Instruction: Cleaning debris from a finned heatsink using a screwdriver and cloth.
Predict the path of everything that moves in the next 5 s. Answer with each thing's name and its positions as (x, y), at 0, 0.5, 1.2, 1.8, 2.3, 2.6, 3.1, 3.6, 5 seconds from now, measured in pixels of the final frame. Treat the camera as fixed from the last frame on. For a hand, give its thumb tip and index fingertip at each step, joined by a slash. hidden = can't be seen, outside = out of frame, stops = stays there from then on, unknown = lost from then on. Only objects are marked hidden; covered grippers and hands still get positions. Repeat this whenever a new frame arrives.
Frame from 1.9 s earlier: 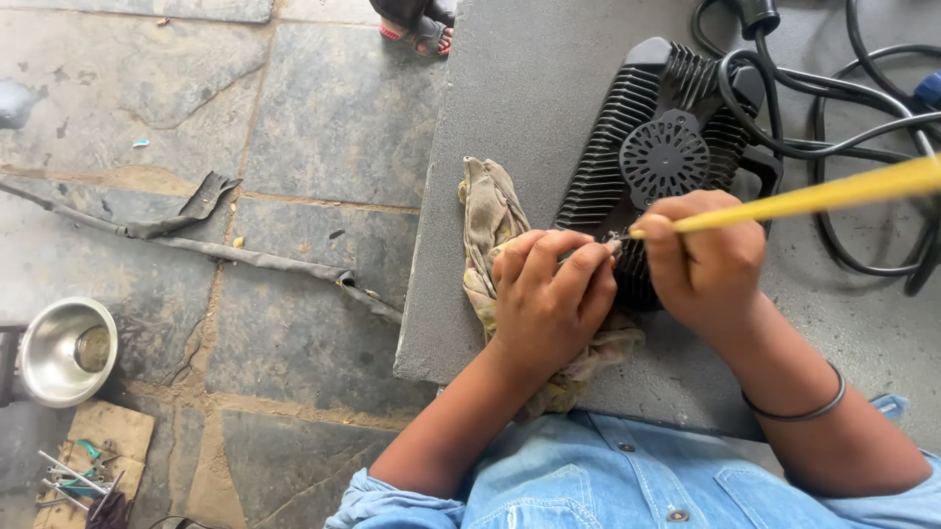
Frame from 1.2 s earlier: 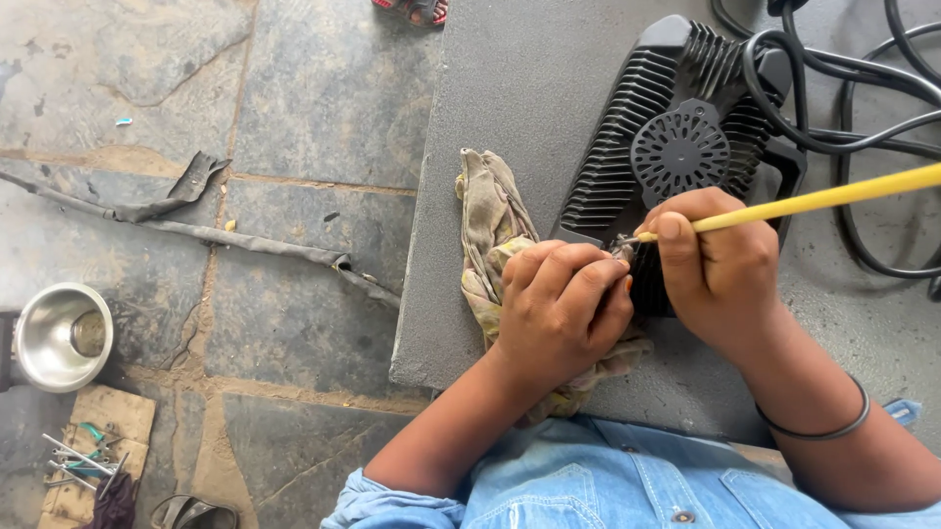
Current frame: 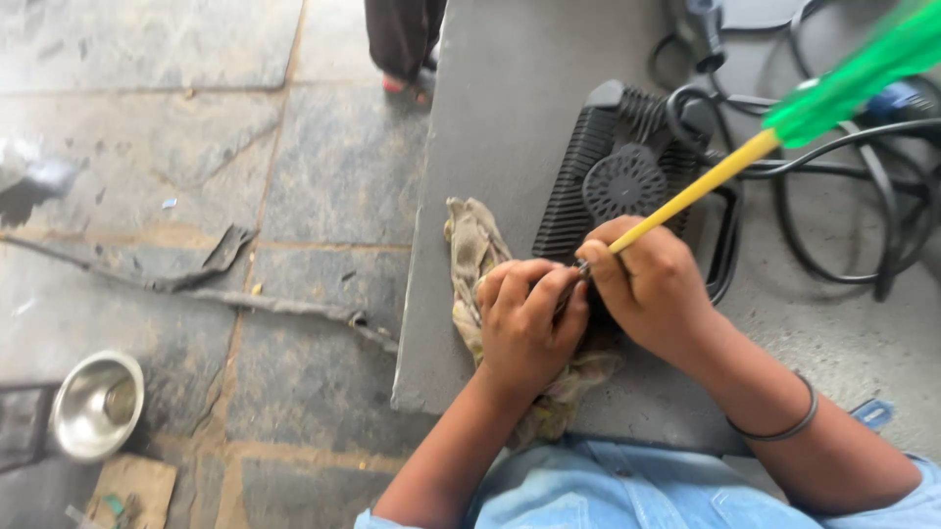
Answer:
yellow screwdriver with green handle: (750, 151) (724, 87) (662, 56) (837, 89) (903, 116) (819, 189) (700, 241) (650, 305) (673, 241)
stained beige cloth rag: (485, 301) (495, 339) (555, 400) (543, 375) (564, 362) (542, 338) (484, 264) (491, 252) (522, 329)
left hand: (580, 286)/(572, 271) (586, 300)/(573, 284) (587, 286)/(574, 253) (595, 272)/(574, 258) (613, 296)/(600, 272) (607, 288)/(590, 274) (573, 286)/(566, 285) (578, 289)/(568, 290) (570, 297)/(559, 273)
right hand: (595, 245)/(596, 249) (597, 257)/(594, 225) (603, 189)/(591, 187) (655, 191)/(632, 203) (684, 194)/(656, 202) (715, 189)/(678, 198) (735, 215)/(686, 225) (696, 313)/(714, 327) (724, 218)/(680, 240)

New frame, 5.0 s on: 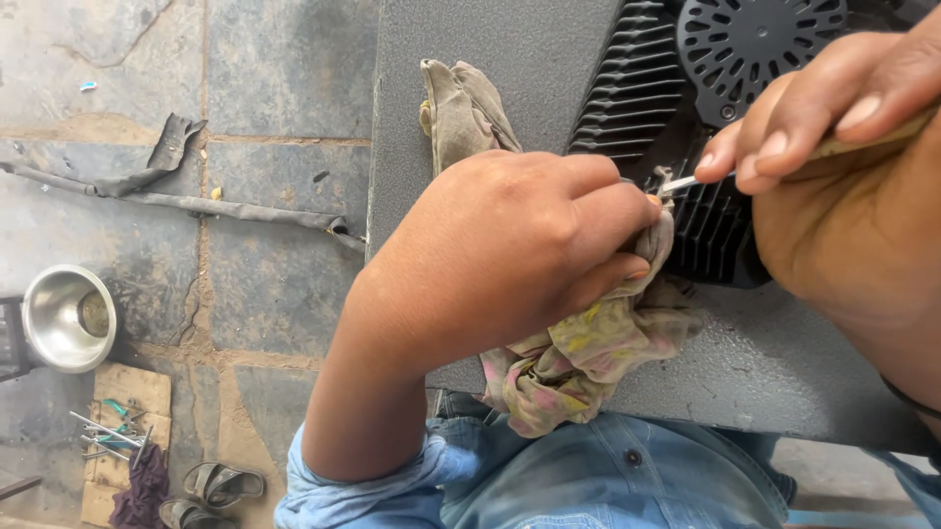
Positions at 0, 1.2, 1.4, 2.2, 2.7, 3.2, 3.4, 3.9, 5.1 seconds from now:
yellow screwdriver with green handle: (831, 147) (830, 153) (827, 152) (852, 153) (887, 132) outside outside outside outside
stained beige cloth rag: (566, 323) (533, 264) (533, 250) (566, 320) (569, 336) (523, 265) (509, 266) (504, 264) (514, 263)
left hand: (645, 273)/(628, 232) (688, 351)/(633, 291) (695, 369)/(619, 316) (665, 281)/(595, 231) (671, 253)/(633, 234) (630, 298)/(647, 240) (622, 297)/(651, 245) (625, 295)/(644, 240) (613, 284)/(650, 253)
right hand: outside/(843, 143) outside/(818, 165) outside/(813, 155) outside/(862, 161) outside/(866, 149) outside/(840, 154) outside/(850, 154) outside/(813, 149) outside/(817, 150)

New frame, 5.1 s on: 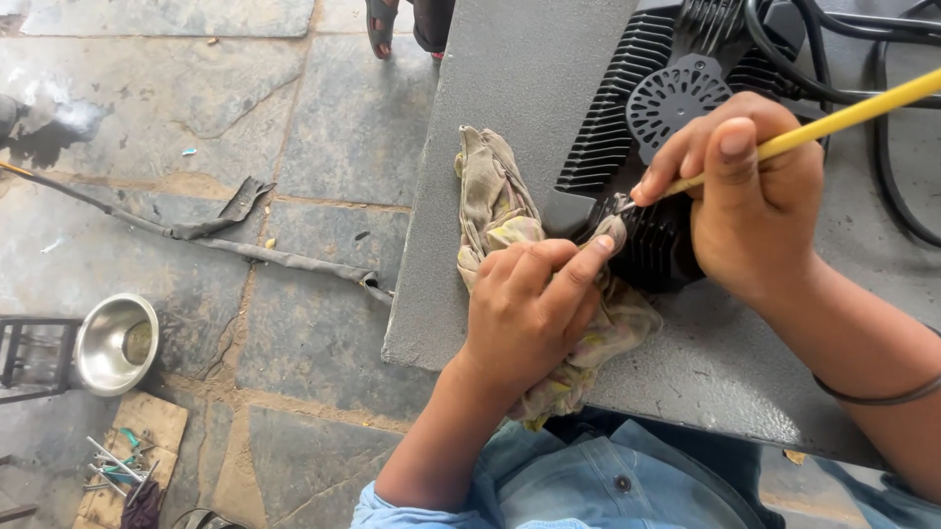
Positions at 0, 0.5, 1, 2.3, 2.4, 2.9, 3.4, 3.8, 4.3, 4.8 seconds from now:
yellow screwdriver with green handle: (801, 135) (748, 133) (766, 121) (727, 110) (720, 119) (763, 111) outside outside (873, 22) (726, 118)
stained beige cloth rag: (518, 250) (508, 253) (506, 250) (503, 250) (500, 248) (493, 263) (503, 252) (513, 262) (521, 256) (500, 243)
left hand: (588, 275)/(607, 238) (594, 284)/(604, 248) (594, 294)/(608, 256) (599, 295)/(611, 260) (602, 294)/(610, 255) (635, 278)/(578, 224) (612, 260)/(583, 251) (609, 241)/(579, 245) (610, 265)/(589, 229) (598, 277)/(598, 241)
right hand: (736, 141)/(700, 176) (676, 133)/(667, 178) (638, 137)/(638, 181) (679, 107)/(683, 167) (666, 115)/(677, 174) (680, 127)/(673, 182) (655, 134)/(636, 193) (664, 119)/(643, 184) (682, 113)/(655, 172) (687, 133)/(678, 168)

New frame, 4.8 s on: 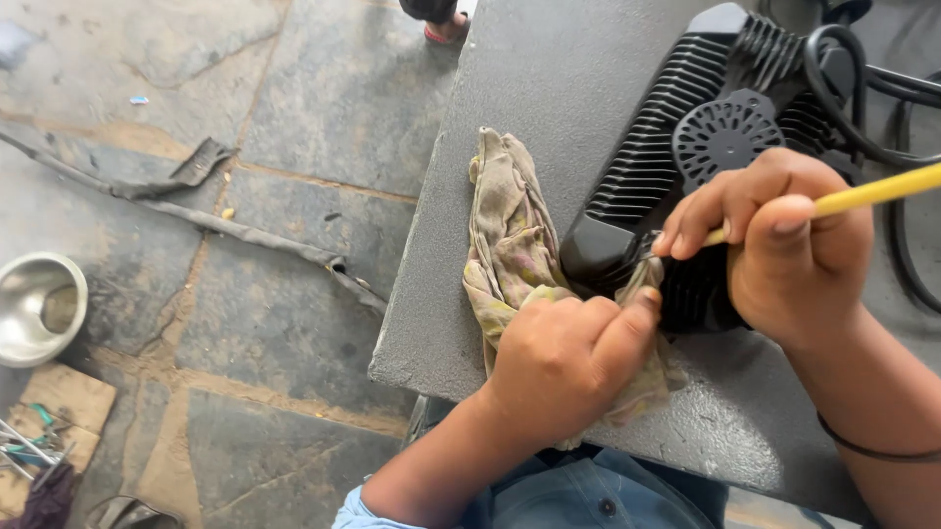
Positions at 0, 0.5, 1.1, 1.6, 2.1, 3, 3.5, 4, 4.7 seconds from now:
yellow screwdriver with green handle: (838, 201) (756, 219) outside outside (820, 225) hidden hidden (909, 183) (782, 191)
stained beige cloth rag: (532, 279) (512, 260) (541, 271) (535, 311) (531, 261) (521, 247) (552, 257) (554, 272) (604, 333)
left hand: (638, 331)/(646, 295) (629, 337)/(639, 307) (677, 338)/(661, 308) (650, 335)/(644, 304) (665, 331)/(649, 282) (653, 317)/(623, 299) (641, 304)/(615, 282) (630, 296)/(596, 279) (649, 281)/(632, 262)
right hand: (803, 215)/(753, 235) (845, 178)/(791, 229) (734, 192)/(708, 234) (776, 186)/(743, 221) outside/(870, 232) unknown

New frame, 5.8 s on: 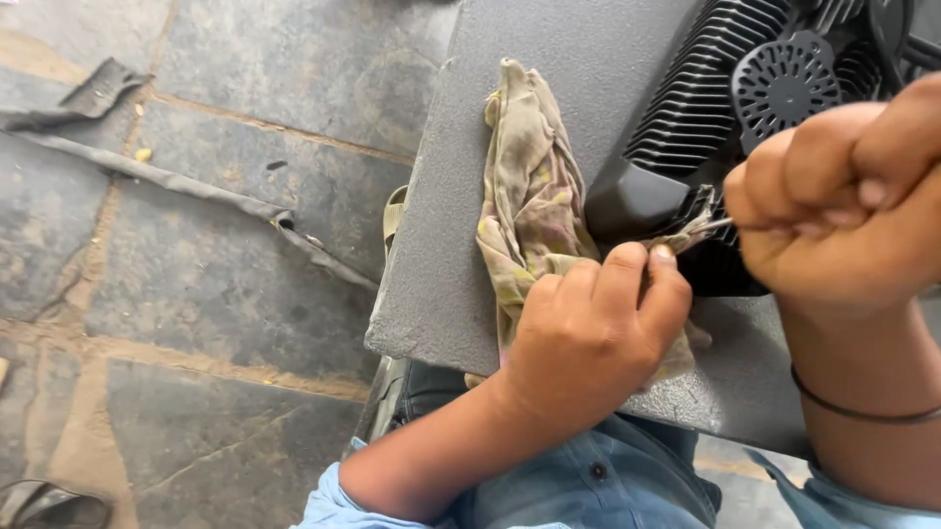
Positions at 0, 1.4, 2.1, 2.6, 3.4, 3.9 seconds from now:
yellow screwdriver with green handle: (823, 198) (879, 226) outside outside (852, 204) (883, 205)
stained beige cloth rag: (559, 235) (563, 262) (566, 260) (600, 343) (634, 344) (624, 330)
left hand: (655, 291)/(660, 255) (675, 331)/(662, 276) (664, 315)/(653, 269) (684, 349)/(629, 289) (685, 334)/(657, 279) (660, 388)/(617, 290)
right hand: outside/(872, 200) outside/(881, 237) outside/(822, 250) outside (789, 337)/(753, 342) (804, 325)/(764, 331)

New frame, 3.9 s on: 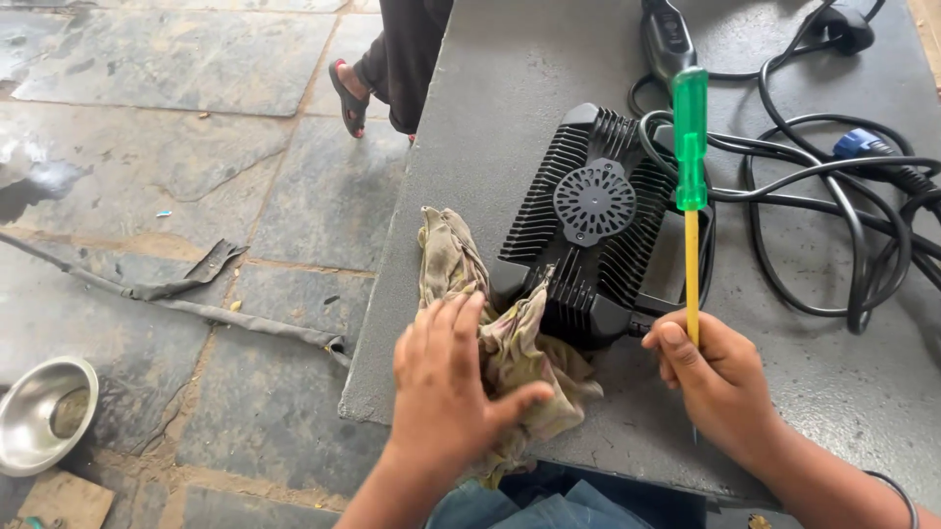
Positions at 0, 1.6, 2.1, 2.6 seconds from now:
yellow screwdriver with green handle: (691, 235) hidden hidden (763, 384)
stained beige cloth rag: (500, 338) (493, 260) (460, 310) (483, 272)
left hand: (542, 387)/(485, 306) (504, 448)/(487, 360) (420, 300)/(432, 288) (478, 368)/(483, 338)

